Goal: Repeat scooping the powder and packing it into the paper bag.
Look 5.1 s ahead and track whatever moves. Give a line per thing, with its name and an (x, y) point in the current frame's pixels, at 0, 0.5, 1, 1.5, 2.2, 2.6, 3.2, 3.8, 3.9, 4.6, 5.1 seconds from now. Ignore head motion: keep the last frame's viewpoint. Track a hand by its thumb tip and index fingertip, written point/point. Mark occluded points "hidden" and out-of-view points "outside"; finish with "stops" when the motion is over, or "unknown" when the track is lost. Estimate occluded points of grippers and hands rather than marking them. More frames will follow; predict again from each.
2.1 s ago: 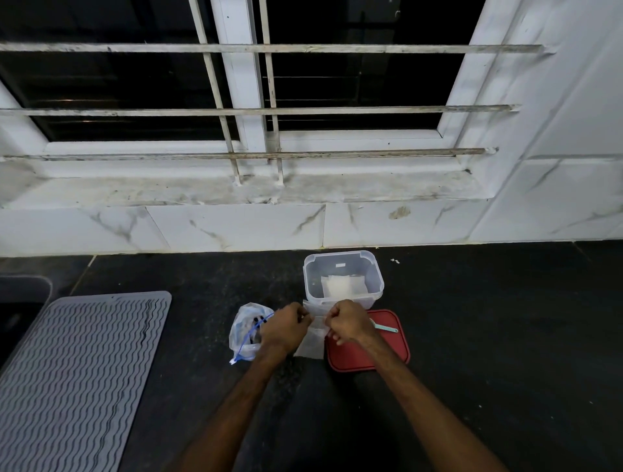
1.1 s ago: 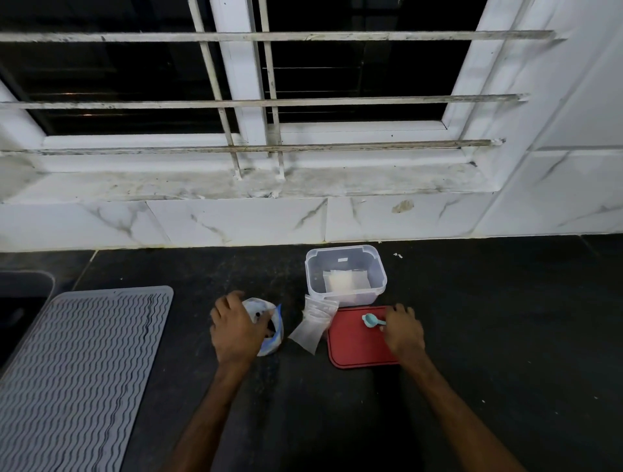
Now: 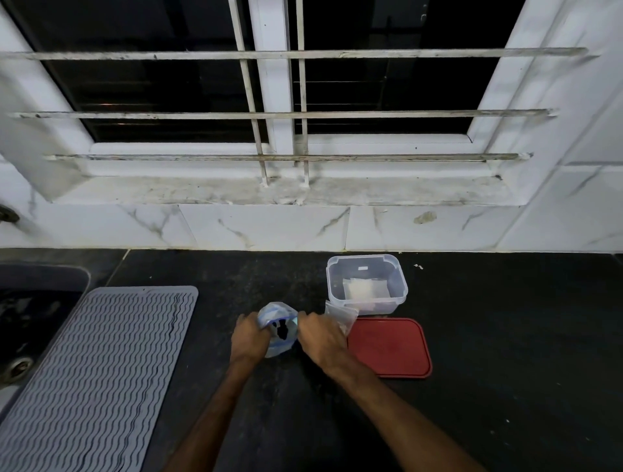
light blue measuring scoop: hidden hidden hidden hidden (291, 327) (297, 327) (295, 330) (324, 316) (335, 313) (337, 324) (335, 319)
small translucent white paper bag: (324, 353) (324, 353) (324, 353) (324, 353) (324, 353) (324, 353) (324, 353) (324, 353) (324, 353) (332, 350) (333, 339)
left hand: (265, 326)/(265, 323) (268, 329)/(266, 320) (265, 323)/(265, 328) (272, 337)/(266, 331) (269, 332)/(268, 328) (282, 324)/(274, 317) (271, 328)/(264, 321) (289, 312)/(283, 302) (318, 326)/(314, 316) (322, 343)/(324, 336) (330, 335)/(328, 335)
right hand: (303, 330)/(302, 320) (292, 326)/(294, 316) (290, 327)/(291, 319) (296, 332)/(297, 333) (301, 331)/(299, 344) (307, 328)/(309, 329) (300, 333)/(304, 339) (331, 320)/(332, 325) (343, 317)/(343, 322) (342, 327)/(346, 334) (344, 322)/(343, 322)

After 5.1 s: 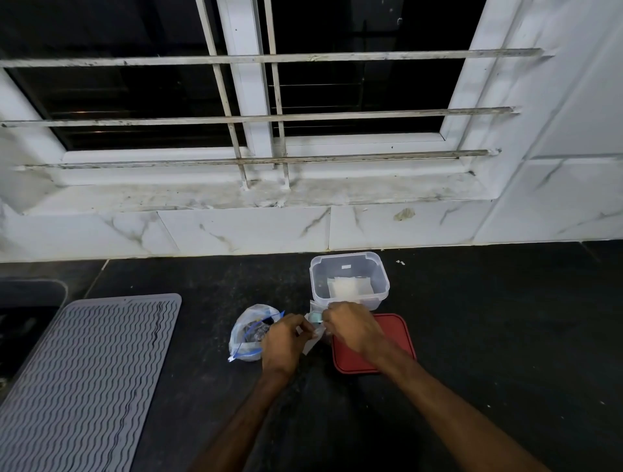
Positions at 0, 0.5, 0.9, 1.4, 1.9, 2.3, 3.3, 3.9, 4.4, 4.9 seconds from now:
light blue measuring scoop: (318, 317) (318, 314) (323, 317) (335, 297) (327, 308) (330, 312) (340, 290) hidden hidden hidden
small translucent white paper bag: (313, 337) (316, 327) (315, 329) (315, 323) (319, 327) (325, 332) (322, 325) stops
left hand: (315, 334)/(313, 334) (315, 332)/(313, 333) (313, 331)/(311, 332) (313, 328)/(311, 330) (312, 352)/(314, 337) (320, 356)/(328, 344) (298, 320)/(296, 308) (254, 332)/(246, 328) (258, 331)/(256, 332) (266, 327)/(257, 323)
right hand: (327, 321)/(327, 320) (334, 339)/(327, 326) (331, 317)/(329, 313) (339, 302)/(338, 306) (329, 316)/(331, 316) (331, 321)/(342, 319) (330, 290)/(344, 306) (274, 337)/(279, 328) (278, 327)/(283, 322) (280, 328)/(287, 329)

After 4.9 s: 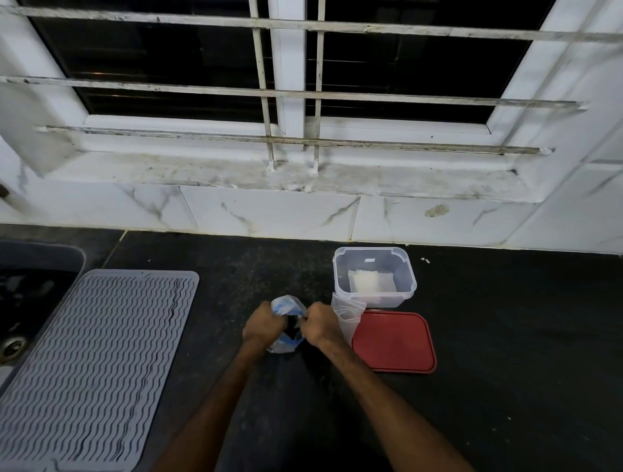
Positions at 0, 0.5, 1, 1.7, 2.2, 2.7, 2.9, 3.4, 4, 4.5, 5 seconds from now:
plastic bag with blue zip seal: (287, 324) (284, 324) (286, 325) (284, 324) (284, 320) (277, 320) stops
light blue measuring scoop: hidden (299, 321) (299, 321) (300, 321) (298, 317) (296, 313) (302, 307) (371, 304) (352, 322) (351, 311) (356, 302)
small translucent white paper bag: (348, 323) (348, 323) (348, 323) (348, 323) (348, 323) (348, 323) (348, 323) (348, 323) (350, 337) (346, 329) (346, 329)
left hand: (285, 316)/(275, 310) (284, 319)/(274, 315) (285, 315)/(285, 308) (280, 311)/(279, 312) (282, 310)/(281, 309) (271, 305)/(267, 305) (283, 302)/(257, 292) (351, 325)/(354, 307) (339, 328)/(341, 322) (331, 319)/(336, 319) (337, 324)/(340, 312)
right hand: (299, 318)/(306, 319) (307, 324)/(308, 335) (301, 319)/(306, 322) (310, 321)/(307, 334) (307, 319)/(304, 330) (307, 316)/(300, 324) (315, 310)/(307, 317) (383, 307)/(375, 314) (361, 321)/(362, 333) (370, 346)/(358, 321) (366, 307)/(360, 310)

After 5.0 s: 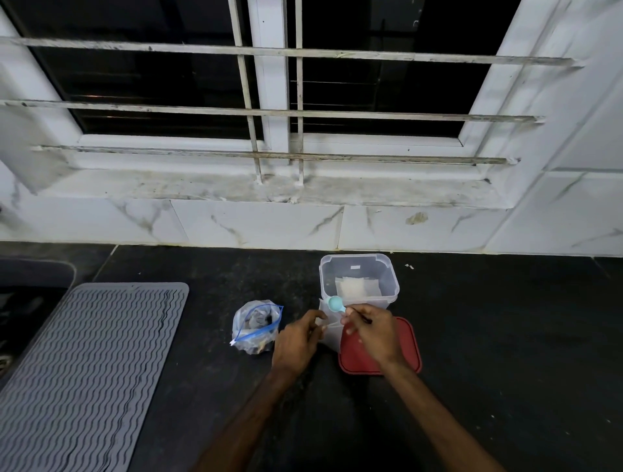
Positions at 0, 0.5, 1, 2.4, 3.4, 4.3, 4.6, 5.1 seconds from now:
light blue measuring scoop: (340, 306) (326, 301) (257, 321) (266, 320) (269, 329) (273, 333) (273, 332) (276, 323)
left hand: (322, 328)/(325, 316) (269, 302)/(256, 293) (243, 313)/(237, 314) (257, 330)/(242, 312) (266, 338)/(252, 335) (268, 335)/(259, 334) (263, 332)/(257, 332) (269, 327)/(264, 325)
right hand: (349, 310)/(344, 313) (338, 306)/(333, 304) (264, 317)/(265, 322) (277, 329)/(275, 324) (280, 333)/(278, 325) (279, 335)/(277, 344) (281, 333)/(277, 341) (283, 321)/(281, 332)

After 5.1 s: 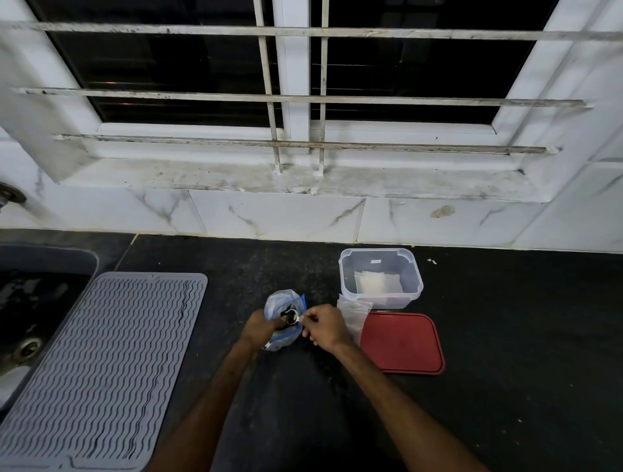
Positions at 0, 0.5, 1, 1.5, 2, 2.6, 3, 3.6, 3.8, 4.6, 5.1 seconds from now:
light blue measuring scoop: (295, 317) (297, 315) (342, 304) (365, 307) (357, 309) (363, 302) (362, 305) (362, 306) (376, 317) (412, 340) (412, 340)
left hand: (288, 321)/(283, 320) (285, 326)/(282, 321) (300, 299)/(296, 282) (349, 313)/(347, 311) (346, 315)/(349, 312) (338, 312)/(343, 308) (340, 314)/(344, 310) (341, 314)/(345, 311) (332, 317)/(335, 312) (344, 321)/(339, 312) (334, 305)/(337, 306)
right hand: (302, 316)/(301, 327) (305, 316)/(303, 325) (351, 309)/(346, 315) (372, 310)/(368, 321) (363, 312)/(358, 313) (368, 308)/(366, 301) (368, 311)/(365, 304) (370, 306)/(365, 308) (384, 318)/(379, 321) (357, 322)/(357, 309) (355, 315)/(357, 313)

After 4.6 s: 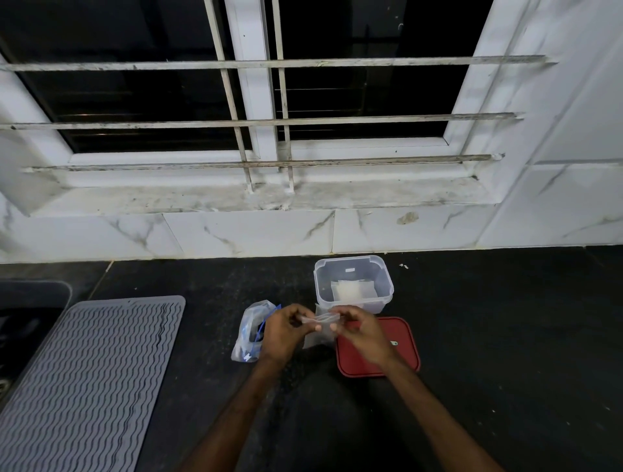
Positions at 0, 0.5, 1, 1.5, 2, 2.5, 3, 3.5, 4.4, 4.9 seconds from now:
small translucent white paper bag: (320, 326) (322, 327) (324, 339) (326, 333) (323, 340) stops
small translucent white paper bag: hidden hidden hidden hidden (346, 290) (347, 290) (332, 276) (324, 293) (319, 327) (324, 335)
left hand: (319, 329)/(313, 320) (309, 313)/(311, 315) (314, 324)/(315, 326) (326, 343)/(314, 319) (321, 316)/(309, 301) (306, 318)/(302, 302) (323, 283)/(315, 279) (312, 295)/(306, 301) (316, 316)/(316, 324) (307, 317)/(312, 320)
right hand: (332, 328)/(331, 316) (329, 322)/(331, 319) (330, 328)/(335, 331) (335, 323)/(343, 316) (360, 288)/(358, 283) (360, 291)/(361, 277) (331, 282)/(337, 281) (315, 285)/(316, 304) (311, 328)/(321, 329) (312, 319)/(312, 323)

